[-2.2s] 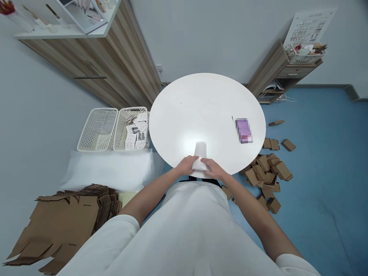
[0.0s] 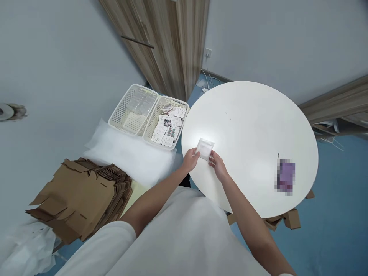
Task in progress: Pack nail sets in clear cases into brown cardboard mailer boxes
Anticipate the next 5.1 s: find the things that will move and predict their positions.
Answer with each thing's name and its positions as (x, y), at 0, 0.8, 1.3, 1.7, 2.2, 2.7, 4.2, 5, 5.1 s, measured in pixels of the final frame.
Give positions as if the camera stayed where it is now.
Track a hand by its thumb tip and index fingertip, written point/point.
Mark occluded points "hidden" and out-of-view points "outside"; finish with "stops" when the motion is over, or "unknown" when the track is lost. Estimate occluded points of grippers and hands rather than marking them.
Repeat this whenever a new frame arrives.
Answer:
white foam-wrapped nail case: (204, 149) (194, 132) stops
brown cardboard mailer box: (75, 198) (75, 198) (75, 198) (75, 198) (79, 198) (73, 201) (143, 173) (239, 172) (240, 172)
left hand: (199, 152)/(197, 148) (191, 145)/(188, 136) (187, 174)/(186, 166) (149, 195)/(146, 187) (105, 212)/(100, 208) (99, 213)/(105, 210) (135, 192)/(130, 183) (212, 171)/(210, 162) (216, 174)/(212, 162)
right hand: (215, 154)/(210, 150) (211, 143)/(208, 139) (210, 167)/(208, 162) (173, 176)/(174, 171) (111, 183)/(110, 175) (98, 181)/(101, 178) (190, 179)/(189, 171) (257, 195)/(260, 184) (258, 191)/(263, 182)

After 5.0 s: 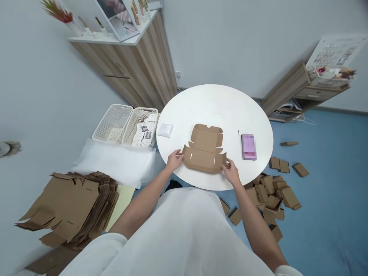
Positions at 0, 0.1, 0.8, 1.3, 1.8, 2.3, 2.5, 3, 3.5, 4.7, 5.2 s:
left hand: (182, 157)/(181, 151) (185, 158)/(181, 149) (193, 166)/(198, 153) (194, 165)/(199, 146) (186, 163)/(174, 149) (182, 156)/(182, 151) (187, 156)/(185, 152) (185, 156)/(185, 153) (190, 160)/(185, 147) (194, 169)/(191, 146) (195, 169)/(191, 146)
right hand: (223, 166)/(226, 159) (223, 164)/(229, 156) (217, 146)/(216, 140) (211, 156)/(215, 143) (209, 164)/(209, 148) (207, 166)/(207, 148) (206, 166)/(205, 148) (203, 169)/(203, 149) (203, 169)/(203, 150) (218, 164)/(218, 152) (218, 164)/(218, 149)

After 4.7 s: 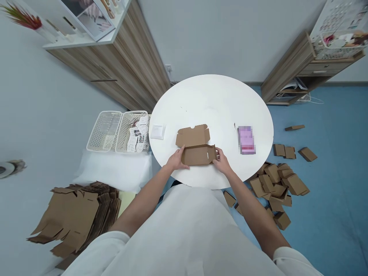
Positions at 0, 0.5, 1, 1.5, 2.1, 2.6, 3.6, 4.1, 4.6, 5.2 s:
white foam-wrapped nail case: (158, 132) (158, 132) (158, 132) (158, 132) (158, 132) (158, 132) (161, 137) (190, 144) (202, 152) (199, 153)
brown cardboard mailer box: (195, 146) (196, 146) (196, 146) (200, 146) (203, 144) stops
left hand: (190, 169)/(184, 145) (191, 169)/(185, 145) (193, 169)/(186, 146) (193, 167)/(180, 149) (195, 164)/(190, 151) (173, 151)/(168, 146) (157, 141)/(158, 138) (184, 149)/(184, 144) (196, 159)/(198, 156) (181, 136)/(184, 138)
right hand: (214, 162)/(214, 148) (214, 162)/(213, 145) (210, 157)/(211, 147) (213, 156)/(212, 152) (212, 155)/(215, 151) (194, 152)/(199, 142) (165, 139)/(167, 137) (195, 150)/(198, 145) (209, 159)/(207, 153) (223, 140)/(221, 140)

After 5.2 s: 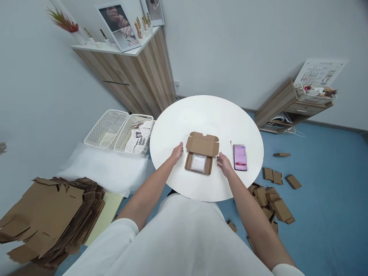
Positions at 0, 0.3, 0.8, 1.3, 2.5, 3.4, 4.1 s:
brown cardboard mailer box: (201, 154) (201, 152) (200, 156) (200, 161) (199, 165) stops
left hand: (182, 144)/(184, 147) (183, 139)/(190, 143) (180, 146)/(189, 151) (184, 153)/(188, 158) (185, 175)/(185, 165) (190, 164)/(190, 158) (189, 166)/(188, 157)
right hand: (220, 154)/(218, 154) (223, 146)/(215, 146) (222, 152)/(214, 151) (220, 158)/(213, 160) (215, 180)/(214, 170) (217, 163)/(215, 159) (216, 161)/(213, 159)

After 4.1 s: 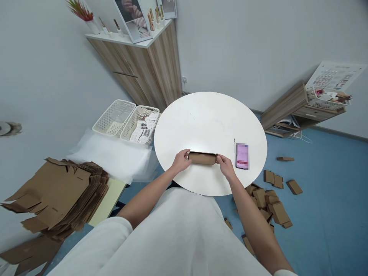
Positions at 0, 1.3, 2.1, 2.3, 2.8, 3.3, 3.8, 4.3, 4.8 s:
brown cardboard mailer box: (202, 159) (202, 157) (199, 163) (199, 163) (215, 170) (293, 219) hidden hidden hidden
left hand: (191, 159)/(191, 150) (188, 158)/(189, 154) (189, 162)/(188, 157) (190, 162)/(189, 157) (207, 166)/(204, 158) (288, 210)/(282, 197) (263, 205)/(259, 194) (186, 178)/(184, 170) (153, 180)/(153, 174)
right hand: (218, 157)/(215, 154) (216, 163)/(215, 160) (209, 174)/(213, 166) (206, 176)/(211, 169) (222, 184)/(227, 178) (299, 238)/(301, 237) (275, 223)/(277, 220) (211, 181)/(211, 176) (167, 175)/(169, 171)

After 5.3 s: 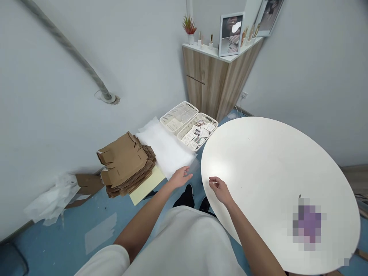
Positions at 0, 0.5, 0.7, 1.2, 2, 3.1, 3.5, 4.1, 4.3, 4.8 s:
white card of dark press-on nails: (187, 138) (187, 138) (187, 138) (190, 138) (191, 139) (213, 157) (236, 185) (245, 196) (245, 197) (248, 201)
left hand: (192, 175)/(190, 168) (182, 147)/(183, 142) (183, 140)/(186, 135) (184, 142)/(186, 137) (188, 140)/(189, 134) (206, 157)/(208, 153) (233, 190)/(237, 187) (242, 194)/(242, 194) (242, 195)/(242, 196) (244, 195)/(245, 194)
right hand: (210, 183)/(209, 179) (196, 155)/(196, 153) (193, 147)/(193, 146) (188, 145)/(188, 142) (190, 142)/(193, 139) (211, 162)/(219, 156) (231, 193)/(237, 184) (258, 213)/(260, 204) (258, 212)/(259, 200) (257, 212)/(258, 200)

